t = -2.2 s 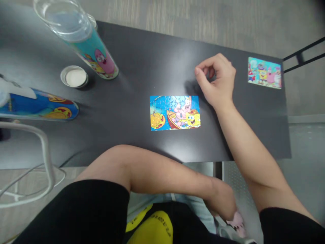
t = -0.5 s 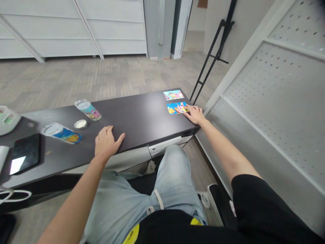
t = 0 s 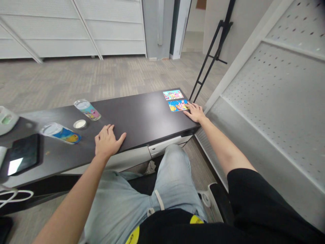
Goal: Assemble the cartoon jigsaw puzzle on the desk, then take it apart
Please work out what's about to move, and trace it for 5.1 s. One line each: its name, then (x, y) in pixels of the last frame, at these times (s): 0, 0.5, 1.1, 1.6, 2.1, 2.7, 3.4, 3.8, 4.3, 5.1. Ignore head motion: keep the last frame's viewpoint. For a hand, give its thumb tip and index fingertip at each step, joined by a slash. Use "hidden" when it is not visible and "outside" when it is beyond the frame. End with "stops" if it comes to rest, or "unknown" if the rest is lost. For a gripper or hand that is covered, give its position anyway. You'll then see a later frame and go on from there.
light turquoise cartoon jigsaw puzzle: (173, 95) (173, 95) (173, 95) (173, 95) (173, 95) (173, 95) (131, 121) (127, 128) stops
left hand: (126, 132)/(115, 124) (126, 132)/(116, 124) (127, 133)/(115, 122) (130, 133)/(116, 121) (130, 133)/(116, 122) (128, 133)/(118, 121) (129, 134)/(118, 122) (131, 132)/(115, 123) (132, 138)/(117, 124) (133, 138)/(118, 123)
right hand: (182, 110)/(185, 110) (181, 113)/(185, 115) (172, 119)/(177, 106) (143, 125)/(148, 113) (141, 125)/(145, 114) (162, 103)/(166, 97) (134, 123)/(136, 113) (134, 135)/(136, 124) (134, 134)/(138, 120) (134, 134)/(137, 121)

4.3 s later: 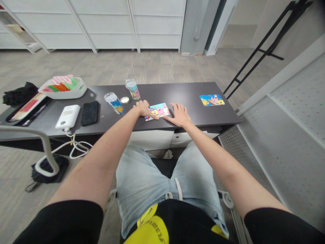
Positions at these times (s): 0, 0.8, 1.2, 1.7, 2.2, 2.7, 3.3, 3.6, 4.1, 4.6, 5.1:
light turquoise cartoon jigsaw puzzle: (157, 112) (158, 110) (161, 109) (161, 108) (159, 108) (161, 108) stops
right hand: (164, 116)/(168, 105) (163, 116)/(168, 106) (164, 116)/(167, 106) (161, 113)/(168, 99) (160, 113)/(165, 101) (163, 114)/(162, 103) (164, 109)/(160, 105) (166, 105)/(161, 104) (166, 115)/(169, 105) (165, 115)/(166, 108) (164, 109)/(164, 106)

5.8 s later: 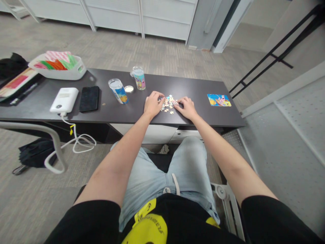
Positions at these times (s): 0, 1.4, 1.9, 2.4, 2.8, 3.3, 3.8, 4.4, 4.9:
light turquoise cartoon jigsaw puzzle: (169, 104) (171, 99) (169, 100) (170, 100) (161, 103) (161, 100) (160, 100) (161, 99) (158, 101)
left hand: (165, 99)/(164, 98) (173, 102)/(168, 94) (169, 104)/(168, 103) (165, 98)/(168, 94) (153, 101)/(154, 98) (165, 101)/(155, 94) (154, 93)/(156, 93) (155, 97)/(156, 95) (146, 89)/(133, 74)
right hand: (174, 107)/(174, 106) (173, 102)/(175, 96) (171, 101)/(173, 101) (166, 106)/(170, 94) (158, 109)/(164, 92) (158, 107)/(162, 92) (154, 105)/(158, 100) (159, 103)/(162, 104) (160, 102)/(159, 103)

